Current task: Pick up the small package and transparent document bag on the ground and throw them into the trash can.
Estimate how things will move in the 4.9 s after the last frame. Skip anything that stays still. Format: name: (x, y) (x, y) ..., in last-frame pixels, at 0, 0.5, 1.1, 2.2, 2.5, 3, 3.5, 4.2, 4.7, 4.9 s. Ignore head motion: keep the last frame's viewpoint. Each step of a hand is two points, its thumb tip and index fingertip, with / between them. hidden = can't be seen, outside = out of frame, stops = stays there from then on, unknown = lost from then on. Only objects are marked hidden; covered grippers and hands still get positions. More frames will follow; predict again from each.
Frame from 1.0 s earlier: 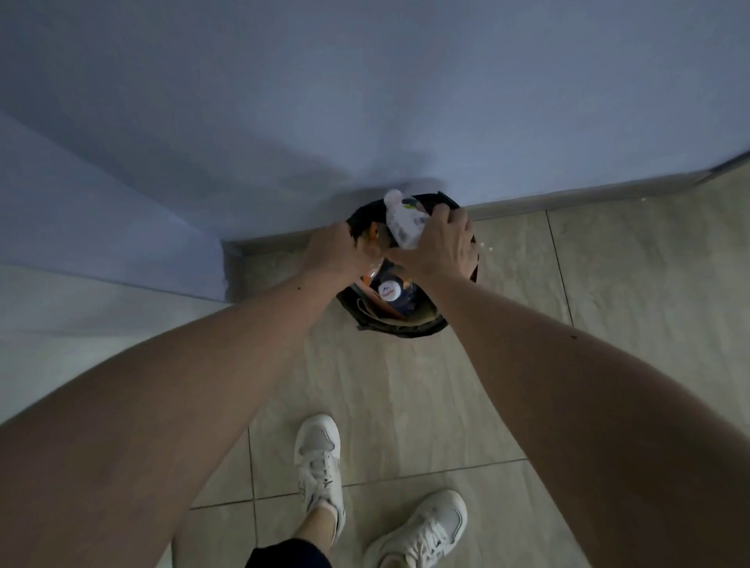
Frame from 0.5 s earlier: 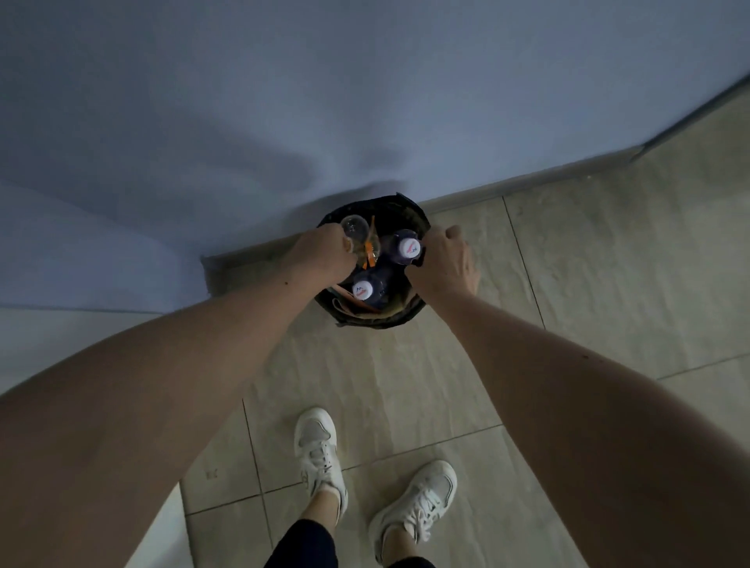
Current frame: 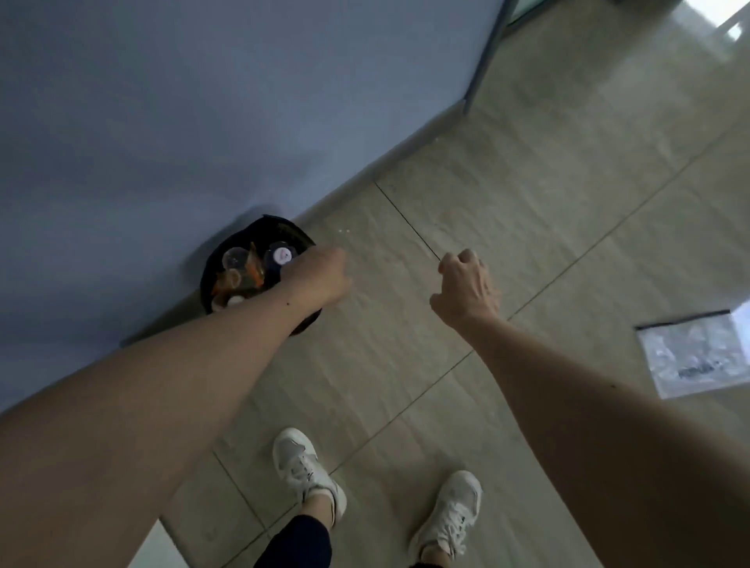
small yellow snack wrapper: hidden (542, 395) (542, 395) (547, 375) (619, 362) (647, 337) (675, 348) (659, 367) (354, 343) (287, 317)
transparent zip document bag: (694, 355) (694, 355) (694, 355) (694, 355) (694, 355) (694, 355) (738, 408) outside (498, 344) (413, 316)
left hand: (343, 276)/(336, 278) (557, 368)/(543, 360) (641, 386)/(626, 379) (581, 403)/(555, 390) (647, 385)/(622, 371) (669, 366)/(647, 344) (716, 382)/(678, 360) outside/(674, 379) (437, 377)/(379, 353) (361, 345)/(319, 339)
right hand: (444, 294)/(446, 271) (662, 403)/(654, 376) (745, 397)/(737, 376) (644, 398)/(641, 383) (670, 401)/(678, 387) (688, 393)/(683, 363) (731, 385)/(732, 391) outside (485, 312)/(493, 330) (398, 280)/(411, 296)

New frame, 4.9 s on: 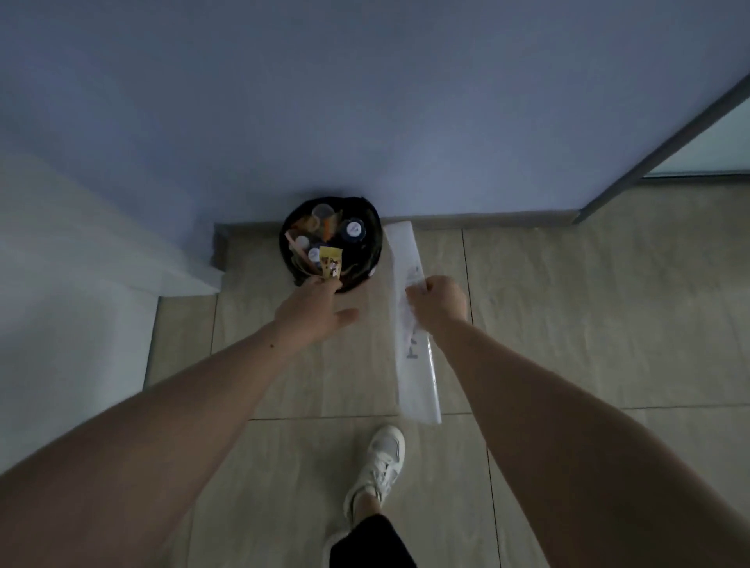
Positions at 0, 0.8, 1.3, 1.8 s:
small yellow snack wrapper: (330, 263) (295, 204) (315, 220) (306, 222)
transparent zip document bag: (412, 323) (355, 237) (359, 246) (357, 243)
left hand: (363, 312)/(340, 293) (314, 240)/(298, 239) (320, 243)/(318, 234) (312, 248)/(319, 232)
right hand: (419, 290)/(420, 305) (331, 205)/(338, 216) (336, 225)/(336, 237) (340, 241)/(340, 233)

